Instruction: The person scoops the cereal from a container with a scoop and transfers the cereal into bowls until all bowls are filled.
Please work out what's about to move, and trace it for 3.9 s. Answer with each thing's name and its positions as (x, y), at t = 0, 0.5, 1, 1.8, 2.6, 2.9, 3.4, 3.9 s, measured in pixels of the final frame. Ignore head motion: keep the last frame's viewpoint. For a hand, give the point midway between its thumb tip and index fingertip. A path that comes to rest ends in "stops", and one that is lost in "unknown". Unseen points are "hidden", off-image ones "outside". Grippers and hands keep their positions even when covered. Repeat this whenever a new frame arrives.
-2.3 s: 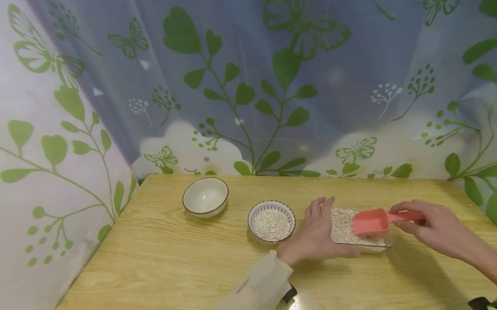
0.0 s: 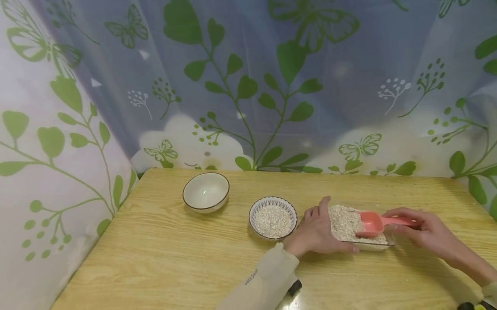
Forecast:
pink plastic scoop: (376, 223) (378, 218) (380, 212) (358, 201) (313, 200) (298, 202) (294, 203) (286, 211)
left hand: (339, 217) (339, 216) (332, 200) (275, 207) (271, 213) stops
right hand: (379, 218) (388, 212) (392, 210) (370, 199) (324, 195) (309, 197) (304, 196) (294, 203)

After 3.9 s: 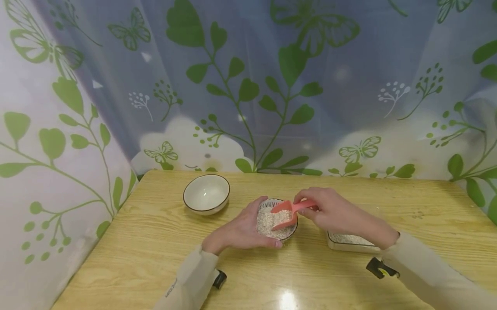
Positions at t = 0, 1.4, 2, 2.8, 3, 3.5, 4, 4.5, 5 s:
pink plastic scoop: (287, 213) (330, 203) (381, 215) (386, 215) (384, 216) (380, 220) (375, 224) (373, 226) (378, 219)
left hand: (272, 215) (273, 216) (285, 210) (338, 209) (342, 213) (337, 218) stops
right hand: (295, 205) (344, 201) (391, 211) (388, 210) (385, 209) (378, 211) (379, 217) (378, 220) (386, 215)

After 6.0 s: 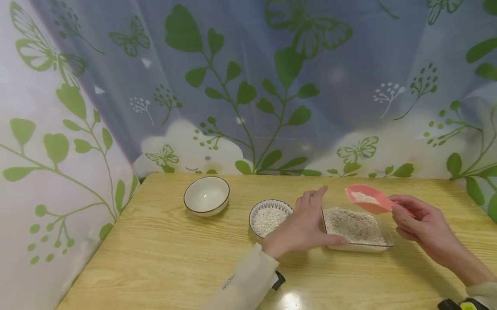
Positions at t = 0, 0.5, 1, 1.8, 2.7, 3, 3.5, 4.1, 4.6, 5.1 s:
pink plastic scoop: (374, 201) (357, 198) (325, 200) (293, 198) (299, 202) (306, 205) (354, 216) (367, 223) stops
blue-patterned bowl: (272, 221) (272, 221) (273, 222) (274, 221) (274, 222) (275, 221) (275, 221) (276, 214) (274, 186) (275, 186)
left hand: (332, 208) (286, 203) (270, 214) (270, 215) (271, 216) (274, 216) (276, 216) (278, 211) (276, 183) (275, 179)
right hand: (383, 203) (368, 200) (336, 197) (301, 192) (306, 197) (317, 201) (364, 212) (377, 218) stops

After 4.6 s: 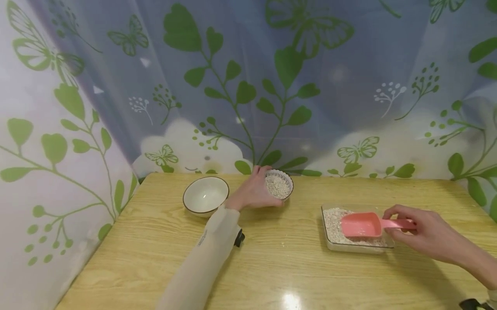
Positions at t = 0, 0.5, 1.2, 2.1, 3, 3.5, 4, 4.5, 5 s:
pink plastic scoop: (368, 225) (368, 226) (367, 226) (368, 227) (377, 219) (377, 219) (381, 218) (382, 217) (385, 218)
cream bowl with brown rim: (206, 196) (206, 196) (206, 196) (208, 194) (253, 225) (262, 225) stops
left hand: (276, 184) (275, 180) (227, 195) (228, 192) (270, 226) (278, 224) (278, 225) (329, 217) (336, 221)
right hand: (377, 222) (377, 222) (375, 224) (376, 224) (385, 217) stops

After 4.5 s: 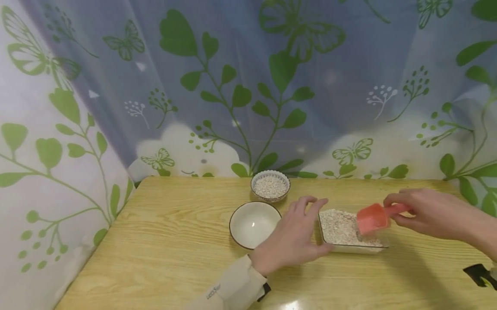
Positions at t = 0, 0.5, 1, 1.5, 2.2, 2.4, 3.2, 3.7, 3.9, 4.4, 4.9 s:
pink plastic scoop: (377, 217) (380, 217) (381, 237) (370, 236) (356, 234) (355, 234) (364, 230) (370, 223) (368, 221) (359, 211) (343, 207)
left hand: (325, 218) (332, 222) (329, 231) (328, 230) (328, 229) (329, 230) (329, 229) (326, 221) (303, 207) (251, 220) (254, 221)
right hand: (379, 213) (380, 216) (380, 226) (372, 231) (358, 231) (354, 233) (374, 230) (378, 226) (377, 224) (368, 215) (353, 210)

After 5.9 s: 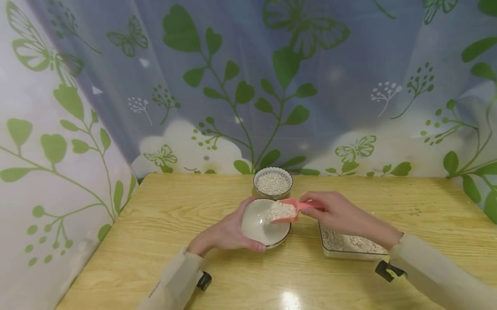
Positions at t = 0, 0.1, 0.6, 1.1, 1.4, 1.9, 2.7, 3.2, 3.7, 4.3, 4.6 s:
pink plastic scoop: (288, 210) (286, 210) (281, 211) (282, 207) (283, 206) (305, 210) (345, 221) (370, 226) (385, 224) (372, 229) (365, 227)
left hand: (259, 217) (259, 217) (259, 217) (260, 217) (259, 217) (264, 215) (289, 222) (326, 225) (332, 226) stops
right hand: (297, 207) (294, 206) (286, 207) (288, 203) (291, 202) (316, 209) (355, 217) (375, 222) (386, 219) (371, 219) (367, 221)

